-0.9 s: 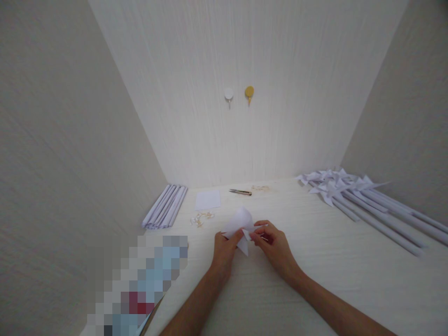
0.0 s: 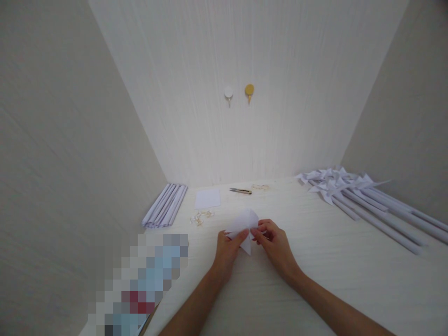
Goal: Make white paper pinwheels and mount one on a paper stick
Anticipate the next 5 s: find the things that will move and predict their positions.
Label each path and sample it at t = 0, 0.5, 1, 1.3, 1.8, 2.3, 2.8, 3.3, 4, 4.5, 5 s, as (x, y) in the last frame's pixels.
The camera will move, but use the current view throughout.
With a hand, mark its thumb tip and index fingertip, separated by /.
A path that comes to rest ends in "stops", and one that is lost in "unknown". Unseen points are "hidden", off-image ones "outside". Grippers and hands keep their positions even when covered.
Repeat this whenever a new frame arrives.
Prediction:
white paper pinwheel: (246, 230) (247, 230) (246, 230) (247, 230) (251, 231) (250, 232) (249, 236) (247, 239) (250, 243) (250, 243) (241, 231)
left hand: (250, 230)/(249, 230) (249, 230)/(247, 234) (248, 230)/(247, 234) (247, 229)/(247, 228) (251, 233)/(252, 232) (246, 228)/(249, 228) (246, 231)/(246, 233) (244, 229)/(240, 237) (250, 239)/(245, 231) (249, 243)/(245, 229) (237, 228)/(226, 216)
right hand: (251, 229)/(256, 236) (251, 229)/(256, 237) (250, 230)/(258, 236) (251, 232)/(261, 220) (256, 228)/(266, 215) (253, 232)/(262, 216) (259, 229)/(255, 220) (253, 238)/(255, 236) (253, 240)/(258, 243) (254, 241)/(259, 244) (256, 239)/(257, 230)

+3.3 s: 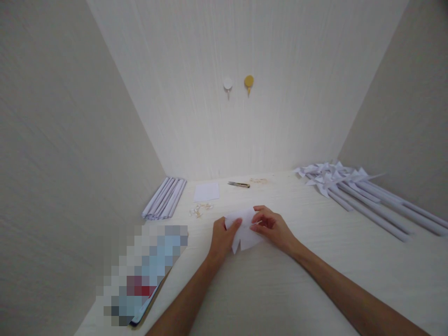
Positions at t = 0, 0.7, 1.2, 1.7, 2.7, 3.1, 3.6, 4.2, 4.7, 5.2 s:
white paper pinwheel: (245, 229) (248, 232) (248, 232) (239, 221) (244, 222) stops
left hand: (242, 219)/(238, 227) (248, 228)/(243, 221) (247, 232)/(243, 219) (235, 219)/(225, 207) (243, 222)/(228, 209) (244, 223)/(229, 209) (244, 223)/(229, 209) (244, 223)/(231, 211) (244, 221)/(231, 213) (247, 222)/(238, 213)
right hand: (250, 228)/(253, 226) (250, 229)/(255, 232) (251, 230)/(256, 233) (253, 228)/(254, 220) (248, 222)/(251, 229) (248, 222)/(252, 229) (249, 222)/(253, 229) (248, 223)/(253, 228) (248, 224)/(261, 223) (251, 220)/(267, 212)

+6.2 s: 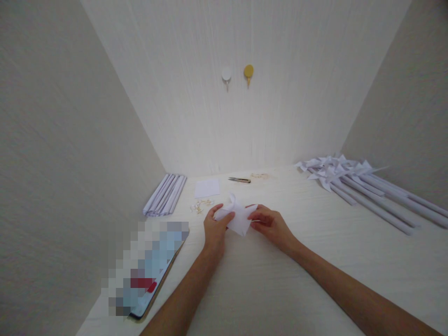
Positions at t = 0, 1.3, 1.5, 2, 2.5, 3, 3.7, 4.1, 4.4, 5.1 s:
white paper pinwheel: (237, 216) (246, 216) (245, 217) (246, 218) (246, 218) (248, 216) (248, 216) (249, 220) (247, 224) (248, 225)
left hand: (233, 212)/(222, 204) (246, 217)/(234, 206) (246, 217)/(235, 206) (247, 219)/(236, 205) (247, 220)/(237, 204) (250, 219)/(235, 204) (247, 216)/(237, 209) (248, 220)/(238, 209) (246, 225)/(235, 208) (245, 226)/(235, 209)
right hand: (251, 226)/(250, 221) (247, 217)/(252, 226) (247, 218)/(251, 227) (248, 218)/(251, 227) (248, 221)/(252, 229) (249, 218)/(252, 224) (250, 216)/(266, 210) (250, 219)/(264, 202) (248, 224)/(259, 202) (248, 225)/(260, 201)

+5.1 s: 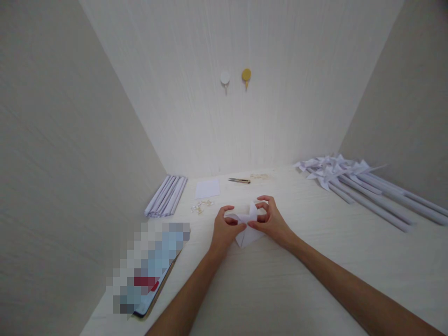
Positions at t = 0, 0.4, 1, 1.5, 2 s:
white paper pinwheel: (247, 224) (239, 216) (242, 215) (245, 215) (246, 214)
left hand: (245, 225)/(234, 209) (237, 214)/(225, 206) (241, 216)/(229, 206) (245, 217)/(232, 207) (245, 217)/(234, 206)
right hand: (248, 224)/(259, 201) (252, 219)/(254, 217) (246, 221)/(246, 222) (247, 217)/(250, 224) (247, 216)/(251, 225)

